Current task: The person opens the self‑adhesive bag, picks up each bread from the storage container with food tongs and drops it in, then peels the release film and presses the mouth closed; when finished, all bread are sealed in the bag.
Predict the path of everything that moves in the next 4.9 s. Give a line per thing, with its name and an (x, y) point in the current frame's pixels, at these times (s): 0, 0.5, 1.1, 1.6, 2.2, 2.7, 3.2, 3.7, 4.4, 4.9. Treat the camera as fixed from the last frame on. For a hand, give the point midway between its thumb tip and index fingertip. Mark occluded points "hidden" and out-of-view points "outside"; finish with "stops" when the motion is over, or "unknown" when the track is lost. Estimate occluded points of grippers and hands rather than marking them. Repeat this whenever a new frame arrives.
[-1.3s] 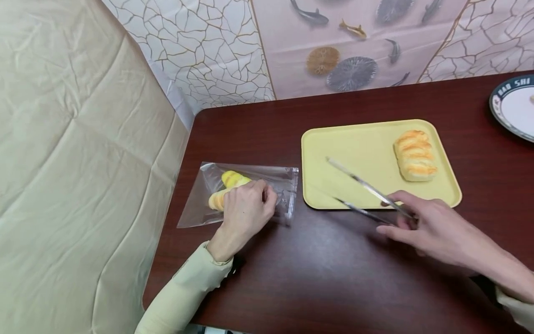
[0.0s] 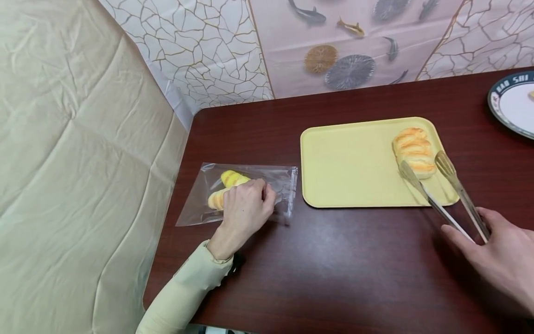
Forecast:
metal food tongs: (455, 206) (446, 199) (434, 200) (360, 221) (328, 208) (322, 204) (323, 204) (328, 207) (326, 215) (333, 211)
clear self-adhesive plastic bag: (236, 194) (236, 193) (236, 193) (234, 193) (235, 193) (228, 206) (227, 208) (226, 212) (234, 212) (231, 212)
wide ridged bread with orange top: (414, 153) (413, 152) (387, 154) (306, 197) (275, 184) (272, 187) (273, 189) (281, 197) (261, 188) (267, 190)
yellow bread roll: (234, 178) (234, 178) (234, 178) (234, 178) (234, 178) (224, 194) (224, 199) (221, 205) (229, 205) (223, 202)
pale oblong bread roll: (219, 199) (219, 199) (219, 199) (219, 199) (219, 199) (216, 219) (218, 222) (215, 230) (224, 229) (217, 228)
left hand: (269, 194) (268, 195) (267, 197) (267, 198) (274, 198) (273, 194) (279, 198) (272, 197) (285, 205) (272, 199)
right hand: (460, 218) (458, 209) (444, 211) (380, 238) (342, 224) (340, 217) (342, 217) (346, 217) (345, 230) (359, 224)

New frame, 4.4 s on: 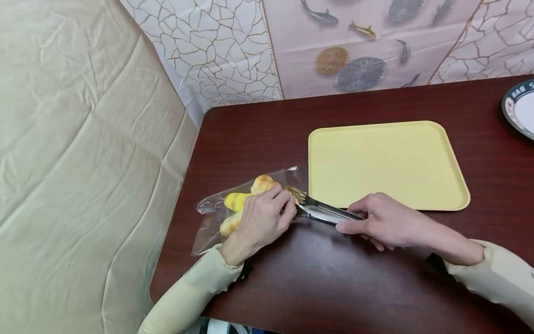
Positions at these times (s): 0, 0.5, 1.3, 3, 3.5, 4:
metal food tongs: (332, 214) (339, 211) (351, 209) hidden hidden (505, 185)
wide ridged bread with orange top: (269, 186) (276, 188) (272, 188) (279, 190) stops
left hand: (292, 203) (279, 197) (285, 203) stops
right hand: (351, 231) (366, 225) (377, 228) unknown

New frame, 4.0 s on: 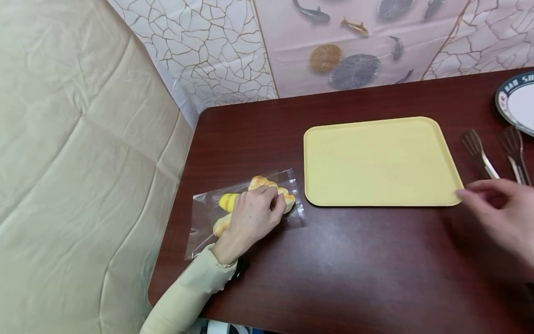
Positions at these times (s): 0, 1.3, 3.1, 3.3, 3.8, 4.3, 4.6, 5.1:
clear self-adhesive plastic bag: (239, 211) (243, 214) (249, 173) (250, 175) (255, 170) (254, 169) (254, 167) (244, 171)
wide ridged bread with orange top: (274, 190) (271, 195) (249, 179) (248, 187) (252, 179) (253, 177) (253, 178) (250, 184)
yellow bread roll: (229, 201) (237, 202) (249, 201) (253, 207) (258, 203) stops
pale oblong bread roll: (222, 225) (238, 221) (274, 188) (274, 182) (277, 179) (278, 177) (278, 177) hidden
thin release film strip: hidden hidden hidden hidden (245, 131) (246, 129) (251, 123) (267, 122)
left hand: (280, 203) (268, 159) (204, 158) (202, 156) (224, 155) (215, 148) (217, 143) (223, 144)
right hand: (461, 189) (287, 224) unknown

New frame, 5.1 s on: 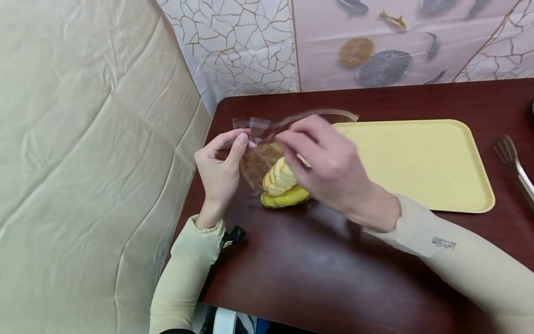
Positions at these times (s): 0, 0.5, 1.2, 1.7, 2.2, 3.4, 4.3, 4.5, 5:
clear self-adhesive plastic bag: (272, 163) (266, 173) (270, 179) (271, 177) (271, 181) (278, 162) (282, 160) stops
wide ridged bread with orange top: (279, 176) (276, 183) (274, 186) (276, 186) (278, 189) (284, 177) (284, 172) stops
thin release film strip: (300, 114) (313, 115) (311, 120) (314, 123) (317, 128) (286, 120) (367, 96) (380, 94) (405, 95)
left hand: (253, 134) (252, 138) (252, 147) (256, 149) (257, 150) (240, 139) (233, 132) stops
right hand: (291, 135) (252, 133) (260, 140) (270, 138) (265, 144) (313, 112) (422, 80) (446, 76) (489, 79)

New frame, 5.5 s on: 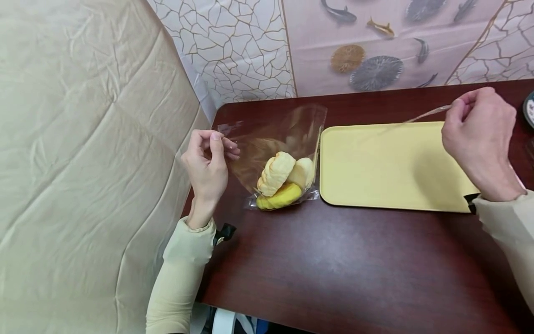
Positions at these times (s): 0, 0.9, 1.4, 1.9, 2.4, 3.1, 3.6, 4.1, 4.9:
clear self-adhesive plastic bag: (275, 159) (274, 157) (274, 157) (278, 161) (279, 162) (279, 163) (280, 164) (281, 166) (286, 177)
thin release film strip: (415, 119) (416, 154) stops
left hand: (227, 135) (225, 135) (226, 137) (236, 139) (236, 138) (237, 146) (241, 147) (249, 142) (276, 165)
right hand: (458, 108) (377, 118) (317, 125) (328, 121) (326, 123) (333, 127) (328, 132) (314, 134) (306, 159)

